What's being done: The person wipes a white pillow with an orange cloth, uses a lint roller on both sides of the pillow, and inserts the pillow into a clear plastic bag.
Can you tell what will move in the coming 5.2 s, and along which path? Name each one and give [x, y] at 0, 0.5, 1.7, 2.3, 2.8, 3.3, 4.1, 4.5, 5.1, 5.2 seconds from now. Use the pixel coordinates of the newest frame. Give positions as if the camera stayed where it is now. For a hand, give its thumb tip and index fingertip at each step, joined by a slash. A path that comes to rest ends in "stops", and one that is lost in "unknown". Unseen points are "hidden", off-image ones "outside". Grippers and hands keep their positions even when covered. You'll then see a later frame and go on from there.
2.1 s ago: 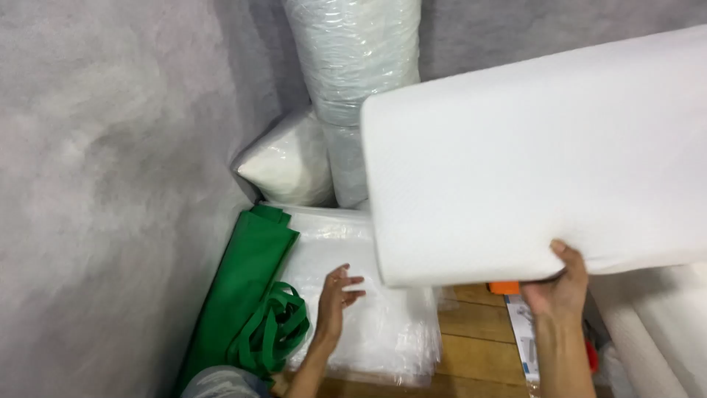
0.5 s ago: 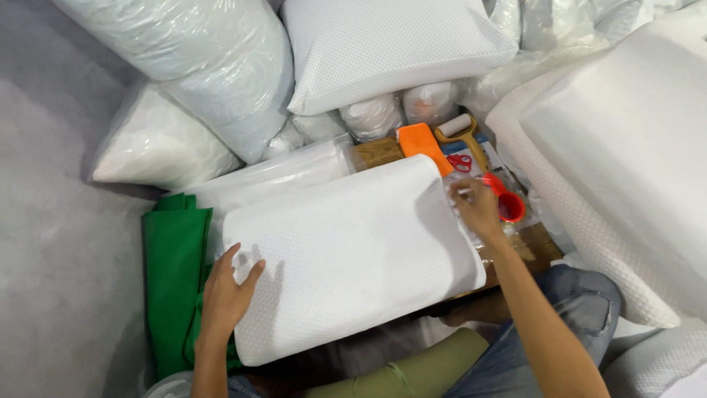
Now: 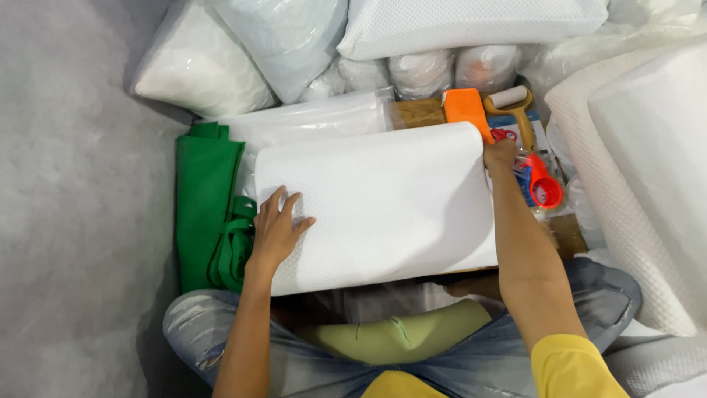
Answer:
orange cloth: [466, 112] [476, 117] [373, 234] [362, 243] [339, 240] [490, 222] [435, 182] [491, 161] [396, 167] [436, 157]
left hand: [313, 218]/[298, 195] [313, 228]/[299, 205] [332, 217]/[358, 219] [342, 228]/[325, 199] [311, 210]/[308, 203] [317, 213]/[311, 203] [326, 216]/[311, 201] stops
right hand: [481, 138]/[492, 143] [495, 130]/[508, 123] [392, 258]/[406, 254] [365, 247]/[374, 220] [327, 248]/[340, 236] [477, 228]/[490, 219] [427, 198]/[431, 181] [472, 169]/[493, 153] [401, 183]/[398, 165] [438, 173]/[436, 155]

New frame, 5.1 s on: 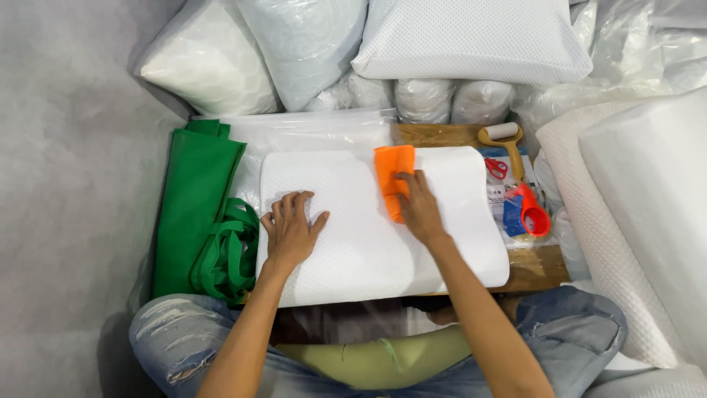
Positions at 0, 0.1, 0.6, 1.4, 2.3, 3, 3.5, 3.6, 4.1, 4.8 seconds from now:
orange cloth: [394, 180] [432, 174] [430, 144] [494, 145] [489, 140] [384, 160] [355, 153] [407, 148] [254, 225] [267, 257]
left hand: [326, 213]/[311, 199] [326, 214]/[311, 199] [324, 214]/[309, 200] [322, 216]/[308, 200] [321, 217]/[309, 202] [262, 197]/[270, 197] [255, 202]/[256, 197] [265, 206]/[267, 202] [186, 186]/[235, 205] [227, 188]/[255, 206]
right hand: [400, 195]/[399, 177] [435, 189]/[434, 171] [426, 154]/[434, 132] [488, 151]/[493, 140] [489, 149]/[489, 130] [388, 172]/[389, 163] [365, 163]/[362, 148] [419, 171]/[419, 151] [260, 230]/[251, 219] [272, 276]/[258, 260]

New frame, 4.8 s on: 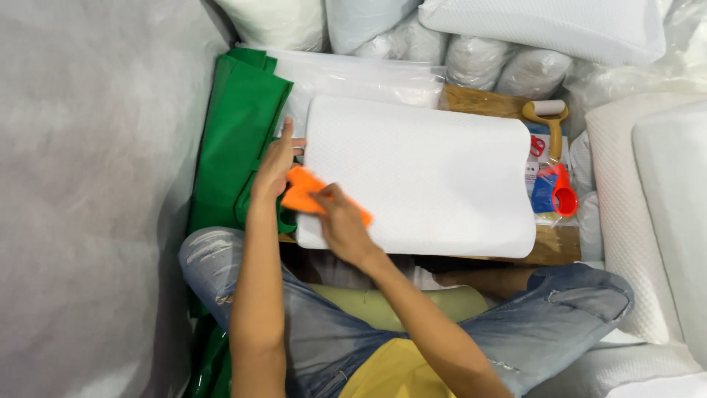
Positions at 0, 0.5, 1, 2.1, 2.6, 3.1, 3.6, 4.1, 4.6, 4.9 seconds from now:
white contour pillow: [416, 177] [416, 177] [416, 177] [416, 177] [416, 177] [423, 187] [446, 182] [421, 224] [405, 230] [405, 230]
orange cloth: [316, 196] [471, 218] [301, 261] [510, 131] [522, 237] [531, 228] [528, 287] [415, 356] [536, 191] [456, 147]
left hand: [288, 119]/[305, 143] [331, 188]/[331, 158] [328, 189]/[326, 160] [437, 211]/[417, 180] [435, 207]/[416, 178] [328, 173]/[303, 177] [330, 127]/[331, 119] [394, 95]/[404, 91] [433, 154]/[418, 130] [433, 158]/[418, 133]
right hand: [319, 214]/[307, 197] [461, 242]/[474, 223] [321, 272]/[304, 261] [512, 147]/[523, 132] [534, 255]/[535, 246] [543, 204]/[533, 213] [515, 262]/[523, 256] [397, 372]/[407, 368] [531, 193]/[543, 180] [452, 166]/[447, 140]

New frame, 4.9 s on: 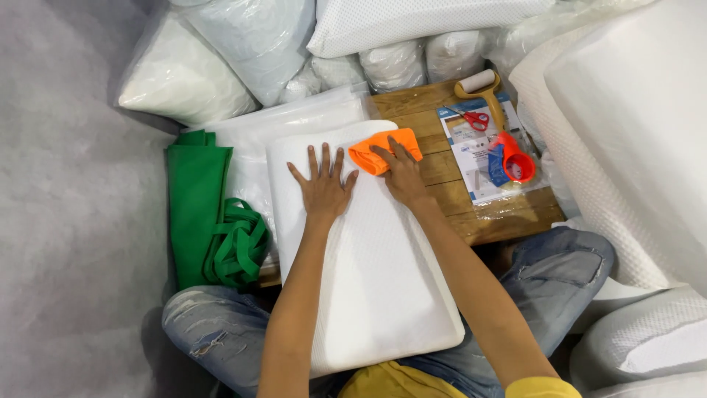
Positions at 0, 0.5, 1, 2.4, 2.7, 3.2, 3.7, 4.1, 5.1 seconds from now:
white contour pillow: [362, 245] [362, 245] [361, 242] [330, 264] [332, 261] [332, 261] [332, 261] [332, 261] [344, 238]
orange cloth: [384, 150] [448, 326] [433, 229] [472, 179] [426, 182] [483, 254] [264, 227] [386, 174] [470, 197]
left hand: [356, 170]/[340, 151] [355, 168]/[339, 151] [298, 199]/[265, 214] [386, 205]/[367, 170] [379, 203]/[363, 172] [379, 206]/[361, 174] [377, 234]/[351, 208] [374, 234]/[347, 212] [230, 252]/[203, 247]
right hand: [389, 169]/[373, 148] [488, 334]/[433, 319] [422, 199]/[424, 206] [465, 190]/[479, 170] [429, 191]/[427, 170] [490, 258]/[481, 239] [275, 234]/[248, 232] [386, 195]/[374, 177] [436, 209]/[461, 171]

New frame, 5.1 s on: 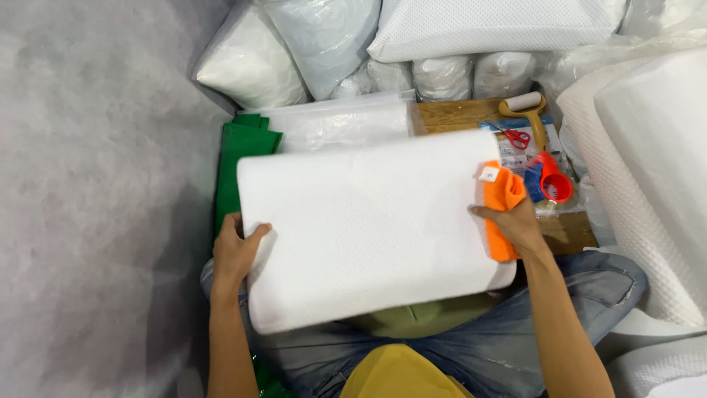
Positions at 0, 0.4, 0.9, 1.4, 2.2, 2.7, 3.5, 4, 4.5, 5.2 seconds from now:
white contour pillow: [376, 230] [386, 178] [378, 191] [378, 197] stops
orange cloth: [503, 209] [601, 192] [504, 206] [469, 171] [347, 188] [350, 144] [355, 147] [356, 316] [444, 245] [412, 253]
left hand: [272, 225]/[247, 218] [208, 209]/[218, 212] [288, 203]/[267, 211] [285, 202]/[269, 197] [292, 176]/[293, 165] [293, 175]/[293, 164] [291, 177]/[291, 166] [294, 178]/[293, 166] [422, 283]/[429, 280] [395, 240]/[401, 251]
right hand: [468, 216]/[496, 185] [590, 194]/[574, 180] [482, 208]/[495, 191] [456, 162]/[485, 147] [362, 188]/[350, 184] [376, 155]/[363, 142] [375, 159]/[362, 145] [371, 301]/[350, 304] [450, 237]/[445, 227] [422, 240]/[419, 240]

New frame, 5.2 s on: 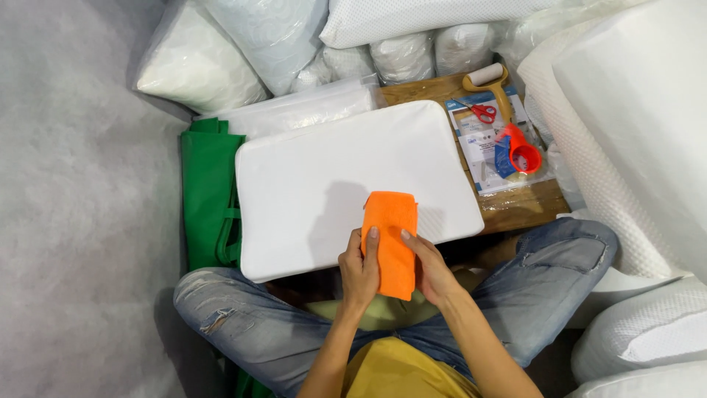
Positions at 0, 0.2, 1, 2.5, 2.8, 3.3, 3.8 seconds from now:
orange cloth: [390, 242] [390, 235] [463, 190] [409, 78] [309, 161] [448, 108] [462, 202]
left hand: [371, 232]/[379, 241] [363, 230]/[364, 239] [308, 196]/[302, 187] [322, 194]/[303, 187] [321, 199]/[297, 196] [323, 196]/[303, 188] [321, 197]/[302, 190]
right hand: [397, 228]/[397, 228] [391, 221]/[388, 219] [463, 188]/[476, 179] [413, 98]/[421, 82] [326, 175]/[297, 166] [445, 115]/[442, 106] [486, 217]/[466, 198]

